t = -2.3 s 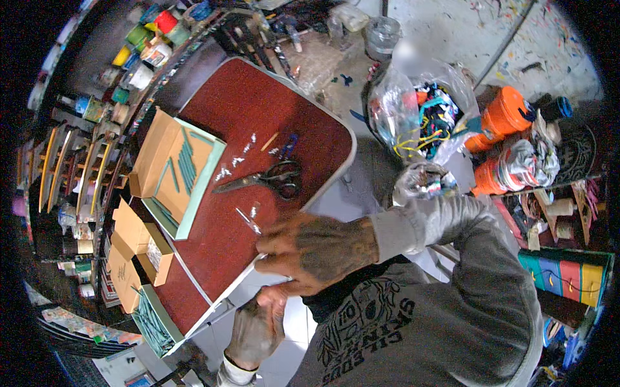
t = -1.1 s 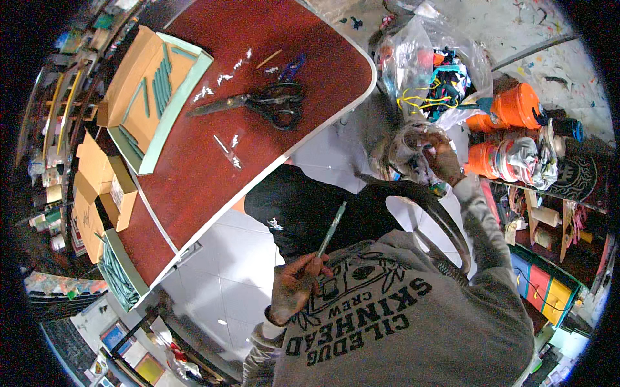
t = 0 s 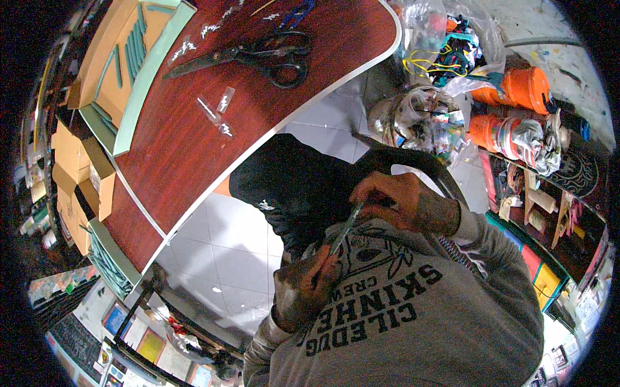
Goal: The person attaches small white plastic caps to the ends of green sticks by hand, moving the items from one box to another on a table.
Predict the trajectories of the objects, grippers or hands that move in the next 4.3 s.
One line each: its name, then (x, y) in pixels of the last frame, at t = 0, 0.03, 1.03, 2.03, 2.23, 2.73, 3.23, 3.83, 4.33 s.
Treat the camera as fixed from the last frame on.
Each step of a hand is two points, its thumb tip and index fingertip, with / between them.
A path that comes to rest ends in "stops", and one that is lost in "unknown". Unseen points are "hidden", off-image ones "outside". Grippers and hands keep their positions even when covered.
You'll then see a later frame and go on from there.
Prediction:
green pen: (345, 230) (345, 231) (317, 230) (294, 233) (295, 236) (287, 227) (285, 224) (285, 209) (254, 185)
left hand: (331, 264)/(326, 251) (331, 264)/(326, 250) (304, 267)/(300, 253) (300, 270)/(288, 255) (296, 271)/(284, 257) (292, 265)/(284, 250) (289, 263)/(283, 248) (286, 255)/(281, 242) (268, 221)/(276, 209)
right hand: (365, 215)/(360, 200) (365, 215)/(360, 200) (336, 218)/(331, 207) (311, 210)/(302, 206) (314, 210)/(305, 207) (297, 197)/(302, 193) (286, 220)/(298, 199) (283, 238)/(291, 219) (287, 268)/(289, 251)

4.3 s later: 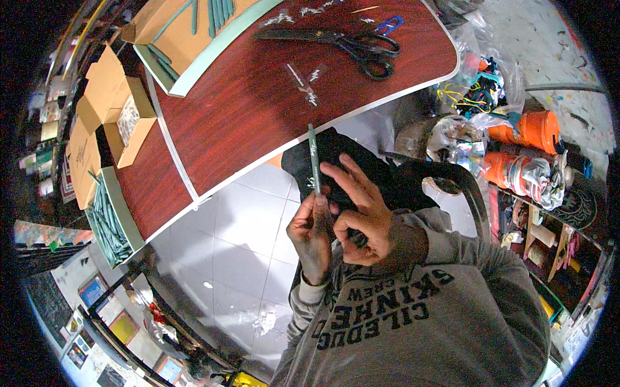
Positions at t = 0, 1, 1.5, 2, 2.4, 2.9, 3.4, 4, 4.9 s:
green pen: (315, 163) (302, 211) (199, 247) (177, 171) (157, 179) hidden hidden hidden (94, 229)
left hand: (322, 200)/(329, 191) (313, 225)/(320, 216) (225, 258)/(219, 243) (200, 194)/(196, 181) (181, 186)/(174, 179) (149, 176)/(140, 173) (152, 152)/(139, 159) (171, 145)/(165, 149) (107, 241)/(112, 235)
right hand: (339, 247)/(346, 228) (388, 279)/(393, 265) (467, 141)/(470, 138) (454, 142)/(452, 134) (390, 158)/(388, 153) (343, 157)/(340, 163) (334, 160)/(325, 163) (345, 155)/(338, 158) (459, 70)/(458, 68)

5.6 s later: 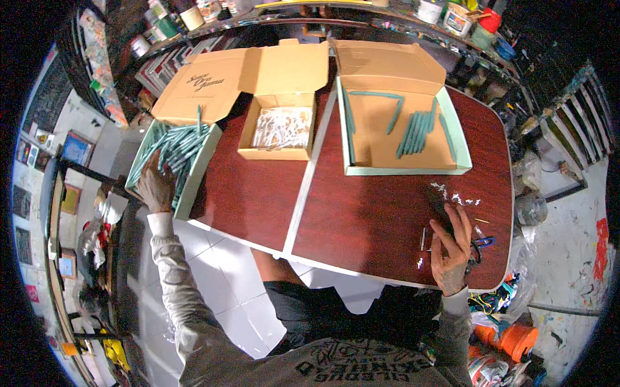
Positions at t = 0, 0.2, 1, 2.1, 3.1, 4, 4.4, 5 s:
green pen: hidden hidden (397, 125) (214, 88) (345, 72) (425, 217) (428, 164) (411, 148)
clear sticker strip with white lettering: hidden hidden hidden hidden hidden (481, 133) (464, 152) (444, 157)
left hand: (163, 165)/(156, 151) (218, 138)/(216, 120) (382, 180)/(377, 134) (233, 86)/(234, 81) (369, 72)/(374, 63) (426, 220)/(430, 211) (450, 172)/(443, 154) (434, 154)/(431, 155)
right hand: (440, 235)/(437, 223) (452, 200)/(444, 187) (399, 131)/(400, 112) (261, 134)/(267, 131) (306, 75)/(306, 81) (486, 136)/(481, 139) (471, 164)/(470, 165) (466, 168)/(458, 166)

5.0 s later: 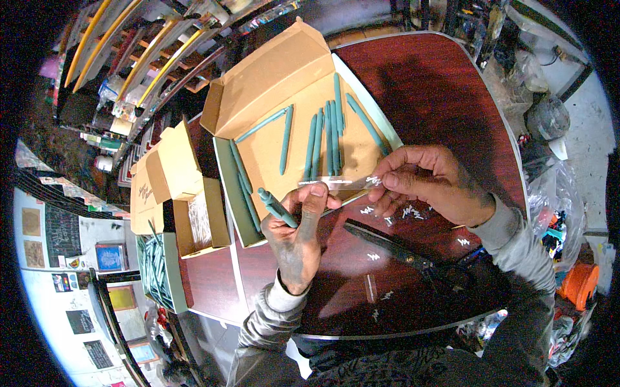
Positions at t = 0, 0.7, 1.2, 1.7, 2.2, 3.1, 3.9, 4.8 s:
green pen: (277, 208) (349, 242) (370, 266) (384, 278) (398, 272) (360, 265) (356, 266) (360, 271)
clear sticker strip with white lettering: (341, 183) (368, 212) (378, 226) (391, 239) (404, 209) (375, 216) (372, 216) (375, 221)
left hand: (317, 192)/(323, 187) (355, 228)/(350, 213) (360, 248)/(367, 229) (365, 267)/(382, 238) (383, 280)/(384, 220) (371, 248)/(370, 214) (369, 232)/(371, 214) (367, 246)/(366, 221)
right hand: (388, 178)/(378, 177) (383, 223)/(379, 213) (392, 239)/(389, 228) (406, 250)/(403, 241) (397, 224)/(410, 198) (386, 211)/(378, 199) (384, 213)/(375, 202) (387, 220)/(382, 211)

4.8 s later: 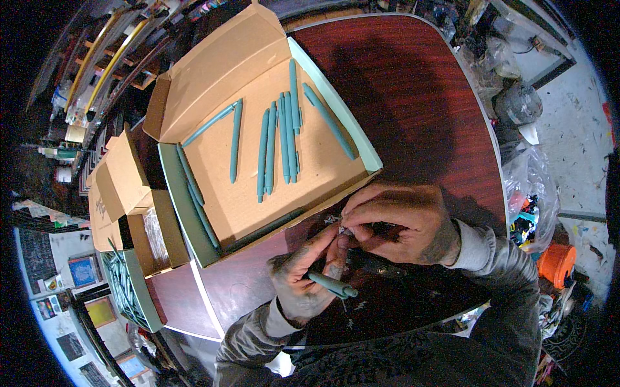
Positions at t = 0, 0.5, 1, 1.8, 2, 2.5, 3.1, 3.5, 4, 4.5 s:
green pen: (331, 284) (335, 284) (336, 291) (325, 290) (325, 289) (326, 281) (306, 274) (299, 275) (276, 269) (259, 216)
clear sticker strip with white lettering: (344, 230) (346, 232) (346, 234) (341, 227) (343, 229) (344, 231) (330, 233) (332, 239) (332, 231) (368, 204)
left hand: (337, 255)/(334, 229) (338, 257)/(332, 225) (339, 253)/(330, 212) (331, 253)/(319, 223) (331, 253)/(324, 223) (334, 259)/(329, 232) (321, 249)/(310, 231) (321, 242)/(311, 217) (317, 241)/(311, 224) (240, 225)/(300, 211)
right hand: (357, 230)/(352, 222) (356, 228)/(353, 216) (352, 229)/(351, 217) (350, 238)/(352, 226) (353, 238)/(353, 227) (354, 228)/(357, 212) (347, 250)/(340, 231) (343, 243)/(342, 230) (342, 247)/(344, 233) (369, 196)/(365, 193)

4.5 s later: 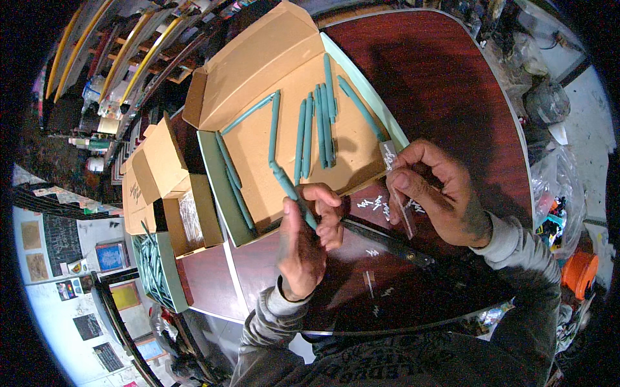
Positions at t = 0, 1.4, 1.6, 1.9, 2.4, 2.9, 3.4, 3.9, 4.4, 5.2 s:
green pen: (294, 196) (346, 211) (349, 214) (362, 227) (364, 230) (366, 232) (366, 229) (365, 231) (365, 230) (363, 224)
clear sticker strip with white lettering: (398, 189) (369, 223) (363, 224) (364, 234) (364, 233) (364, 232) (367, 233) stops
left hand: (276, 203)/(333, 193) (313, 192)/(313, 172) (322, 194)/(315, 169) (320, 197)/(318, 173) (321, 211)/(329, 186) (335, 211)/(333, 188) (327, 210)/(323, 189) (326, 214)/(324, 194) (331, 218)/(327, 197) (348, 211)/(333, 188)
right hand: (399, 180)/(395, 178) (376, 226)/(364, 215) (370, 226)/(369, 220) (366, 231)/(368, 225) (364, 229)/(370, 224) (365, 233)/(370, 228) (367, 232)/(372, 228) (367, 232)/(372, 229) (367, 233)/(371, 231) (370, 230)/(378, 232)

